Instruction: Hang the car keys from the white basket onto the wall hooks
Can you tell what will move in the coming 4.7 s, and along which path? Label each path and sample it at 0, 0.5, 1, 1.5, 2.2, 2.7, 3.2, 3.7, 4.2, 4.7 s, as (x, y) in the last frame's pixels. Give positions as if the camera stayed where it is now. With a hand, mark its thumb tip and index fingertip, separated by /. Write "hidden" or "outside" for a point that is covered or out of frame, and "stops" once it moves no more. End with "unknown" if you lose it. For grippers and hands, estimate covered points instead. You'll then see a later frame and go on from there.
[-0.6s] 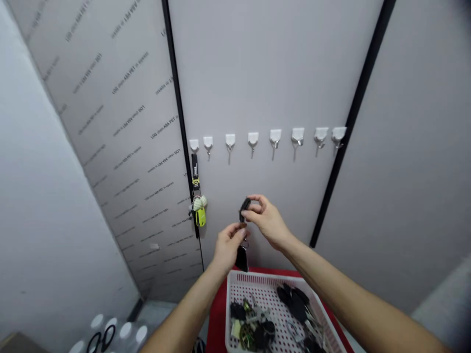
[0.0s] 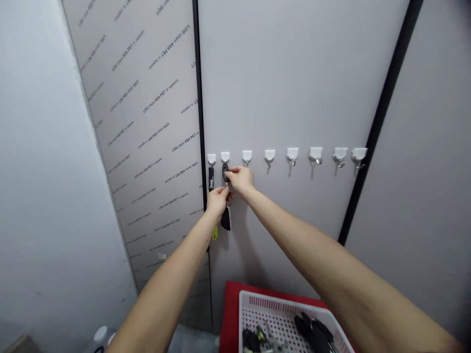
black fob with leather strap: (226, 200) (222, 191) stops
bunch of round black-headed keys: (304, 325) (304, 325) (309, 332) (298, 316) (262, 245) (248, 177) (248, 179) stops
left hand: (230, 188)/(233, 192) (255, 275)/(256, 264) (298, 344)/(302, 320) (292, 322)/(301, 313) (260, 247)/(259, 238) (246, 173)/(244, 171) (245, 175)/(245, 172) (241, 194)/(241, 189) (276, 345)/(277, 331) (275, 342)/(276, 346)
right hand: (225, 173)/(226, 172) (278, 269)/(274, 265) (314, 350)/(310, 326) (304, 302)/(303, 307) (264, 235)/(263, 238) (251, 166)/(249, 165) (249, 167)/(247, 166) (257, 183)/(253, 177) (306, 344)/(296, 334) outside

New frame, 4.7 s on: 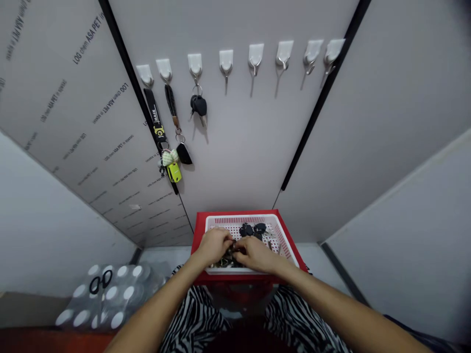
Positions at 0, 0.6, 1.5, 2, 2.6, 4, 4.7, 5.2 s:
black keys with metal clasp: (234, 251) (238, 208) (224, 106) (219, 121) (226, 103) (226, 110) stops
keys with round yellow-black charm: (223, 258) (223, 258) hidden hidden hidden (224, 247) (228, 186) (249, 104)
left hand: (230, 241)/(231, 243) (224, 192)/(224, 194) (219, 106)/(220, 105) (217, 90)/(219, 91) (212, 78)/(214, 76) (219, 231)/(227, 220) (232, 162)/(241, 147) (246, 64)/(248, 63)
right hand: (236, 255)/(234, 255) (239, 200)/(237, 202) (227, 77)/(229, 79) (221, 95)/(219, 95) (225, 73)/(224, 87) (233, 232)/(231, 236) (232, 168)/(234, 173) (264, 62)/(264, 65)

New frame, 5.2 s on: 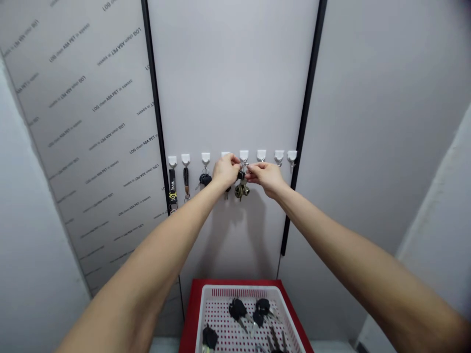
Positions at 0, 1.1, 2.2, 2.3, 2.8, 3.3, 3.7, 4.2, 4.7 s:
black keys with red mark: (237, 309) (237, 308) (245, 271) (248, 257) (263, 173) (260, 174) (260, 178) stops
black and silver key bunch: (261, 311) (261, 311) (261, 311) (261, 311) (261, 311) (261, 311) (261, 311) (259, 309) (255, 293)
left hand: (238, 166)/(239, 165) (233, 321)/(241, 305) (245, 259)/(246, 250) (249, 243)/(249, 238) (257, 184)/(259, 179) (259, 185)/(260, 175) (256, 263)/(259, 252) (251, 319)/(255, 313) (244, 280)/(246, 281)
right hand: (248, 167)/(248, 169) (254, 324)/(249, 311) (249, 264)/(247, 267) (252, 247)/(252, 252) (268, 163)/(269, 167) (262, 162)/(264, 165) (271, 209)/(265, 204) (269, 317)/(264, 313) (262, 290)/(261, 296)

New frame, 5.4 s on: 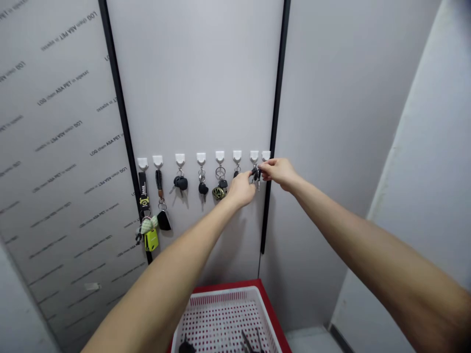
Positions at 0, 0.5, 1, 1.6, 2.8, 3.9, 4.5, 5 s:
black keys on long metal clip: outside outside outside (240, 297) outside (228, 305) (258, 210) (269, 180)
left hand: (252, 186)/(254, 174) (241, 262)/(244, 247) outside (240, 332)/(242, 319) outside/(242, 351) (229, 299)/(230, 291) (264, 198)/(266, 205) (272, 191)/(270, 181)
right hand: (259, 167)/(260, 169) (262, 199)/(256, 195) outside (240, 284)/(244, 288) (253, 347)/(251, 345) (238, 289)/(235, 291) (264, 191)/(265, 191) (270, 164)/(270, 163)

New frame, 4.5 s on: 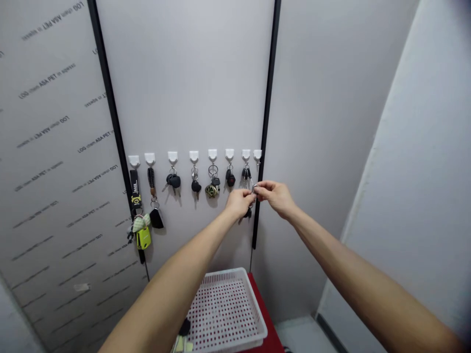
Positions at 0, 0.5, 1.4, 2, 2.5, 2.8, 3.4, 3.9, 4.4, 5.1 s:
lanyard keychain with neon yellow fob: (138, 216) (138, 216) (138, 216) (138, 198) (128, 194) (121, 191) (87, 214) (104, 192) (219, 299) (198, 306)
black fob with leather strap: (154, 199) (154, 199) (154, 199) (152, 197) (141, 181) (133, 169) (94, 198) (98, 182) (128, 231) (180, 314)
bunch of round black-headed keys: (173, 181) (173, 181) (173, 181) (173, 182) (156, 165) (170, 223) hidden hidden hidden hidden
black keys with metal clasp: (196, 184) (196, 184) (196, 184) (196, 184) (196, 184) (196, 184) (196, 184) (196, 184) (196, 184) (188, 167)
keys with round yellow-black charm: (213, 186) (213, 186) (213, 186) (213, 186) (213, 186) (213, 186) (213, 186) (213, 186) (209, 186) (229, 173)
black keys on long metal clip: (249, 207) (260, 177) (249, 186) stops
left hand: (255, 195)/(256, 201) (262, 189)/(260, 179) (191, 191)/(167, 163) (152, 208)/(126, 199) unknown
right hand: (254, 188)/(255, 188) (260, 162)/(260, 162) (193, 195)/(212, 157) (168, 187)/(176, 179) (157, 160)/(155, 164) (175, 217)/(175, 223) (224, 302)/(215, 309) (227, 294)/(221, 302) (206, 187)/(210, 185) (215, 155)/(216, 157)

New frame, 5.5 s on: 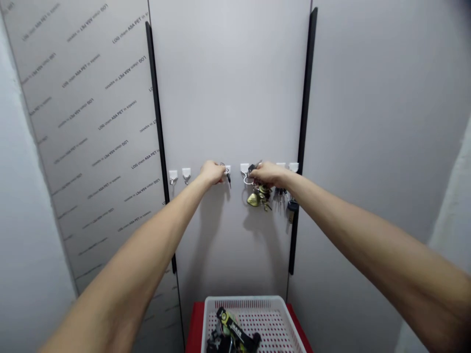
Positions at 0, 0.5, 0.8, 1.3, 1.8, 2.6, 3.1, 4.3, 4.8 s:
black keys with metal clasp: (226, 174) (229, 181) (246, 331) hidden hidden hidden hidden hidden hidden
keys with round yellow-black charm: (258, 194) (229, 202) (260, 327) (271, 330) (271, 330) (271, 330) (271, 330) hidden hidden
black keys with red mark: (260, 194) (260, 194) (260, 194) (267, 191) (274, 168) hidden hidden hidden hidden
black and silver key bunch: (280, 193) (280, 193) (280, 193) (281, 188) (282, 171) hidden hidden hidden hidden
black keys on long metal clip: (292, 206) (292, 206) (292, 206) (292, 206) (292, 206) (296, 204) (302, 178) hidden hidden
white plastic basket: (248, 331) (248, 331) (248, 331) (248, 331) (248, 331) (248, 331) (248, 331) (241, 345) (248, 350)
left hand: (226, 171)/(226, 173) (230, 178)/(233, 180) (247, 300)/(251, 296) (262, 196)/(263, 200) (265, 166)/(266, 169) (250, 334)/(251, 343) (240, 351)/outside (224, 323)/(216, 297) unknown
right hand: (249, 176)/(251, 177) (235, 182)/(233, 183) (258, 282)/(250, 283) (286, 189)/(284, 187) (284, 168)/(278, 170) (297, 220)/(293, 220) (305, 169)/(301, 178) (286, 335)/(286, 323) (288, 326)/(286, 312)

